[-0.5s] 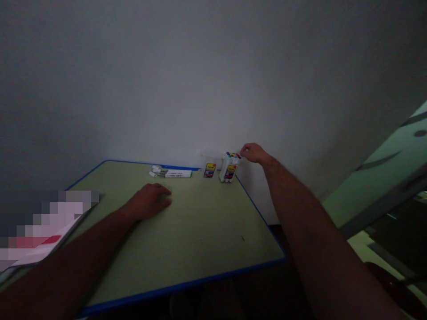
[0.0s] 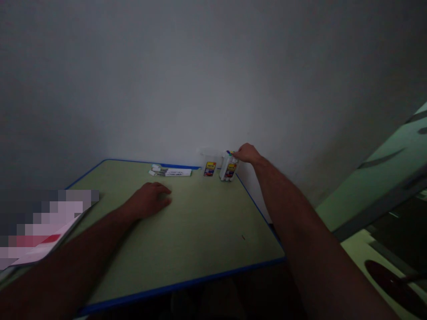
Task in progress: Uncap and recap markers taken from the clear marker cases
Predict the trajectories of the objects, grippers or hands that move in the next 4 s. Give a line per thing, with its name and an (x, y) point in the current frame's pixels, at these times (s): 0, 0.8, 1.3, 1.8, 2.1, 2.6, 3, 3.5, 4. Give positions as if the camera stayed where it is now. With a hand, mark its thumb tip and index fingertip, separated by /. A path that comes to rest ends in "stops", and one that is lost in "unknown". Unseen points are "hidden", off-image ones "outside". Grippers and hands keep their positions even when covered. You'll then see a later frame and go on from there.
white marker: hidden hidden hidden hidden hidden (233, 147) (237, 141) (231, 154) (233, 157)
right hand: (232, 154)/(238, 157) (234, 156)/(233, 154) (233, 153)/(231, 154) (234, 154)/(232, 154) (234, 155)/(232, 155) (239, 136)/(237, 137) (246, 127)/(244, 129) (236, 144)/(234, 145) (239, 149)/(236, 148)

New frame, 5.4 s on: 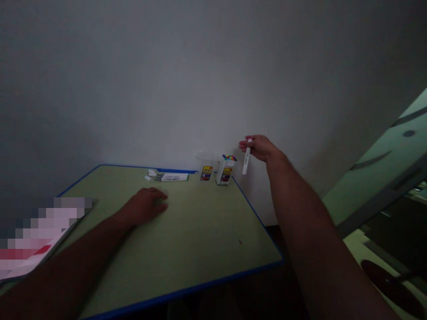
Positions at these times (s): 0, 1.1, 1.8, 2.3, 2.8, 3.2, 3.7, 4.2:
white marker with pink end: (247, 157) (215, 147) (202, 166) stops
left hand: (167, 204)/(166, 198) (167, 205)/(166, 199) (167, 205)/(167, 199) (166, 205)/(167, 199) (166, 204)/(166, 198) (150, 192)/(149, 195) (148, 195)/(145, 189) (145, 194)/(144, 188)
right hand: (245, 145)/(245, 138) (220, 134)/(222, 131) (206, 154)/(204, 152) (206, 155)/(205, 152) (195, 156)/(196, 163) (186, 183)/(182, 180) (178, 186)/(178, 182) (180, 187)/(180, 185)

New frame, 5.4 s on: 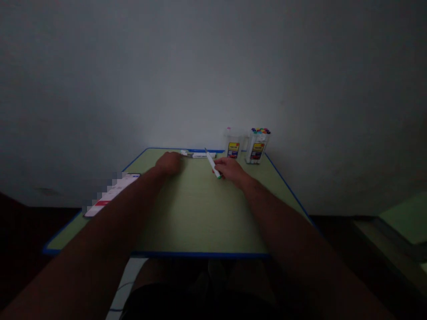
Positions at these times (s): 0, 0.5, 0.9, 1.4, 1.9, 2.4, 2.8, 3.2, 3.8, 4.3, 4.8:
white marker with green ends: (213, 164) (214, 163) (210, 163) (205, 163) (204, 163) stops
left hand: (177, 165)/(183, 157) (179, 168)/(181, 167) (186, 166)/(183, 166) (183, 164)/(182, 161) (183, 166)/(183, 160) (183, 165)/(182, 161) (181, 165)/(181, 161) stops
right hand: (215, 168)/(210, 167) (216, 167)/(211, 165) (212, 168)/(208, 164) (209, 171)/(208, 168) (208, 171)/(207, 168) (206, 170)/(206, 166) (206, 169)/(207, 166) (206, 168)/(208, 165) (208, 164)/(212, 161) (210, 162)/(214, 159) (210, 162)/(216, 159)

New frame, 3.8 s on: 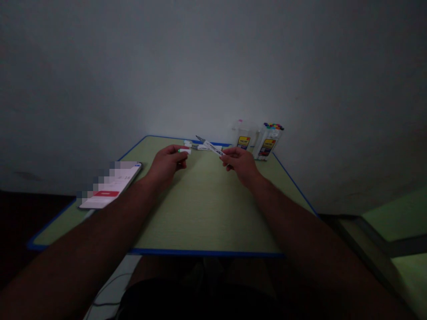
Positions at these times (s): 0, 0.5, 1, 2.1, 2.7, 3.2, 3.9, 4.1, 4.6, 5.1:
right hand: (219, 157)/(223, 154) (222, 155)/(225, 152) (222, 155)/(227, 152) (226, 150)/(227, 149) (221, 153)/(223, 152) (220, 157)/(222, 150) (222, 154)/(226, 149) (222, 153)/(226, 149) (222, 149)/(224, 154) (221, 153)/(224, 151)

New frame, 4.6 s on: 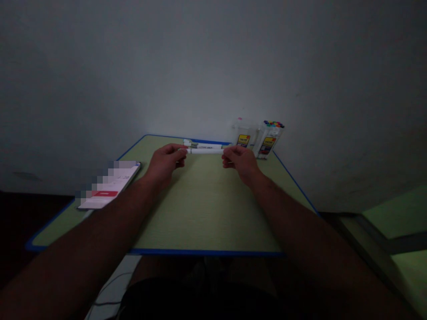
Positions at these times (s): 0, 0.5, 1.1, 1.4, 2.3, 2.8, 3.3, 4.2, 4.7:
right hand: (222, 148)/(224, 153) (221, 152)/(224, 150) (222, 152)/(224, 152) (220, 156)/(224, 151) (223, 147)/(226, 150) (226, 145)/(228, 149) (225, 146)/(227, 150) stops

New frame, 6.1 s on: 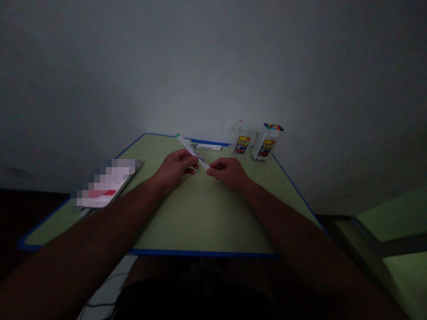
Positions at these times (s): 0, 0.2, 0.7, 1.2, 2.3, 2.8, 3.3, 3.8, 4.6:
white marker with green ends: (194, 154) (195, 156) (202, 166) (208, 159) (199, 160) (204, 155) (207, 158) (211, 154) (247, 118)
left hand: (201, 160)/(199, 159) (200, 159)/(199, 160) (205, 166)/(203, 169) (201, 165)/(198, 157) (190, 163)/(189, 156) (191, 156)/(187, 148) (198, 159)/(195, 151) (194, 162)/(195, 156) (193, 171)/(192, 165)
right hand: (206, 172)/(209, 170) (210, 166)/(212, 168) (222, 149)/(222, 153) (226, 149)/(227, 152) (210, 167)/(213, 157) (220, 160)/(222, 156) (223, 164)/(222, 160) (229, 150)/(230, 147) (272, 113)/(275, 111)

